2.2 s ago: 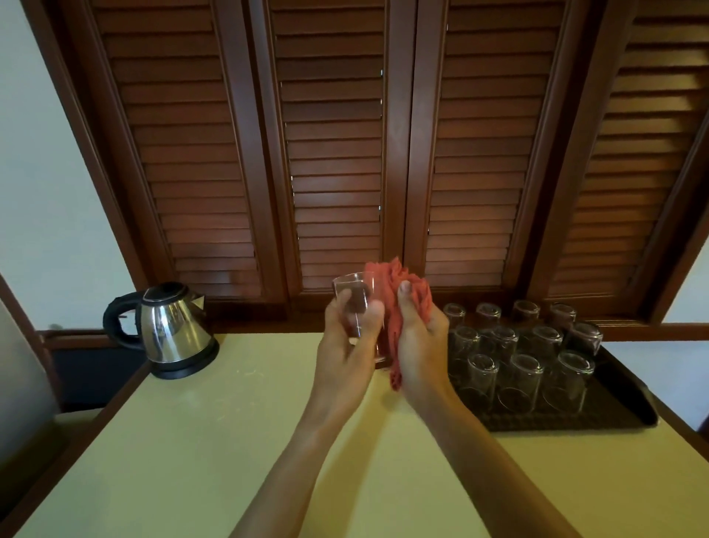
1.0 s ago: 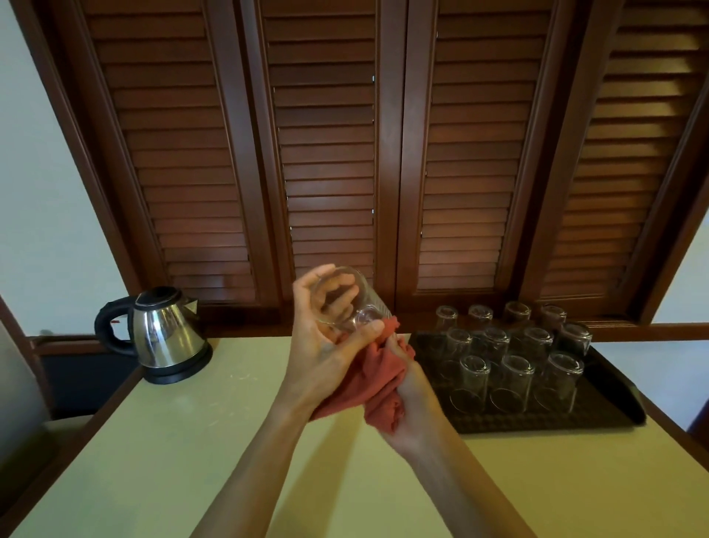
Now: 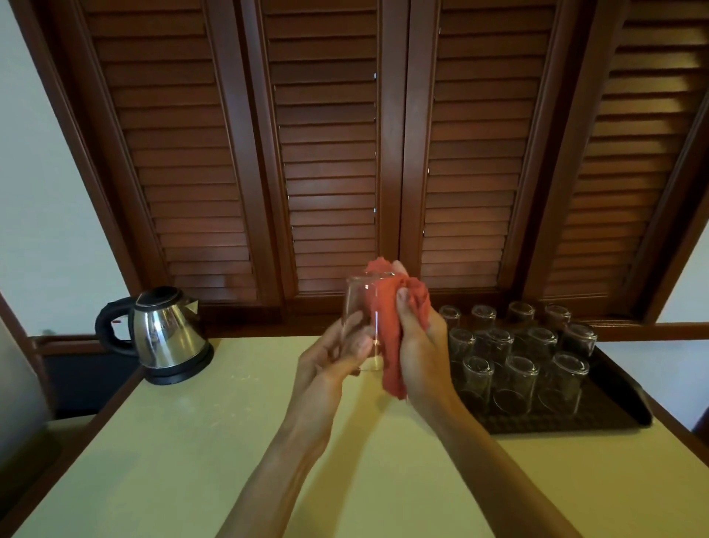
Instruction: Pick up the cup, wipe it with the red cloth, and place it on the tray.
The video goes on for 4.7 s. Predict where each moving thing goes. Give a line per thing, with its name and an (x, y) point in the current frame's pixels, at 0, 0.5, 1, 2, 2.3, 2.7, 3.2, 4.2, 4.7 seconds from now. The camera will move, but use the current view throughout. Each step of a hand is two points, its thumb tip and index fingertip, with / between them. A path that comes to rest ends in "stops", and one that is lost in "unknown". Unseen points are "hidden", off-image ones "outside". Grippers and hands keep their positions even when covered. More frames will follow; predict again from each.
clear drinking glass: (367, 322) (334, 314) (343, 312) (336, 317) (335, 302) (357, 331) (333, 310) (325, 322) (316, 341)
red cloth: (394, 316) (363, 357) (365, 396) (423, 354) (363, 368) (387, 325) (363, 345) (360, 360) (354, 339)
left hand: (374, 339)/(369, 310) (358, 314)/(376, 322) (369, 324)/(367, 324) (346, 327)/(341, 294) (327, 295)/(350, 284) (345, 319)/(365, 299) (326, 301)/(350, 289) (330, 307)/(331, 304) (322, 314)/(337, 306)
right hand: (399, 296)/(379, 284) (368, 337)/(377, 295) (351, 374)/(342, 334) (416, 331)/(427, 316) (358, 348)/(363, 308) (385, 304)/(365, 302) (355, 325)/(344, 305) (356, 342)/(340, 338) (347, 319)/(336, 316)

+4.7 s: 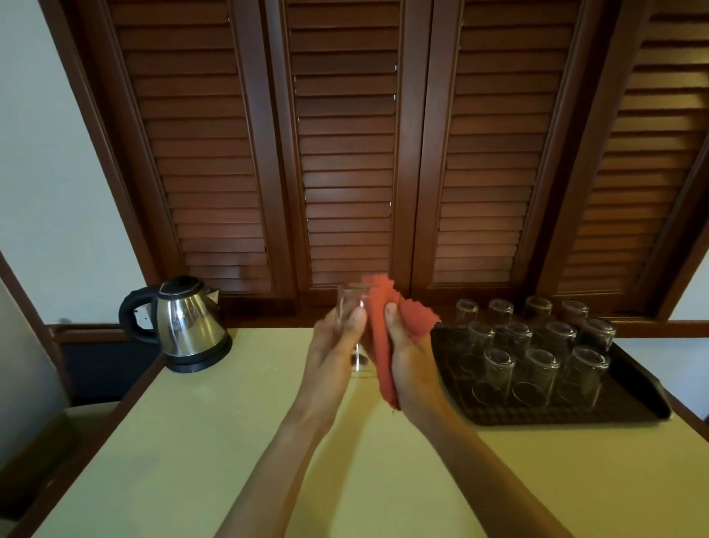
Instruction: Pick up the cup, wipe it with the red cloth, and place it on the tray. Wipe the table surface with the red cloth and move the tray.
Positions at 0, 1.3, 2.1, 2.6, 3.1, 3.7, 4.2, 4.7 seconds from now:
clear drinking glass: (358, 327) (425, 321) (650, 339) (638, 375) (640, 376) (647, 373) stops
red cloth: (391, 327) (487, 402) (656, 441) (658, 444) (660, 441) (501, 479) (389, 377) (252, 407)
left hand: (364, 301)/(372, 295) (418, 293)/(427, 298) (671, 338)/(638, 309) (661, 377)/(628, 342) (667, 371)/(625, 332) (461, 398)/(467, 396) (264, 433)/(266, 428) (208, 463)/(204, 452)
right hand: (385, 307)/(373, 305) (490, 372)/(480, 370) (619, 430)/(618, 412) (619, 428)/(617, 409) (618, 431)/(622, 404) (485, 510)/(472, 475) (358, 376)/(374, 358) (235, 430)/(221, 410)

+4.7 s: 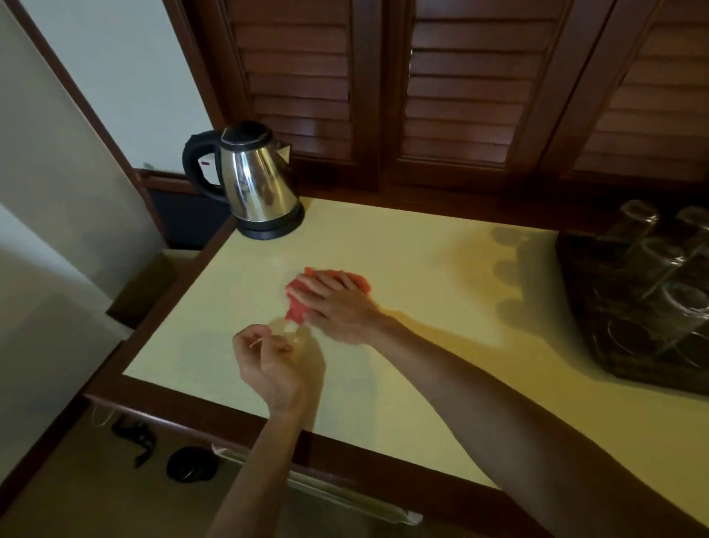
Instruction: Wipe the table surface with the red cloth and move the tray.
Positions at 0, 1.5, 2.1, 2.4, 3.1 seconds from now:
red cloth: (323, 291) outside outside outside (681, 395)
dark serving tray: (642, 316) (679, 328) (630, 326) (565, 320) (500, 311)
left hand: (277, 343)/(273, 332) (586, 295)/(558, 292) (528, 293)/(505, 288) (462, 293)/(444, 289) (396, 283)/(382, 281)
right hand: (305, 312)/(292, 287) outside outside outside (694, 364)/(681, 357)

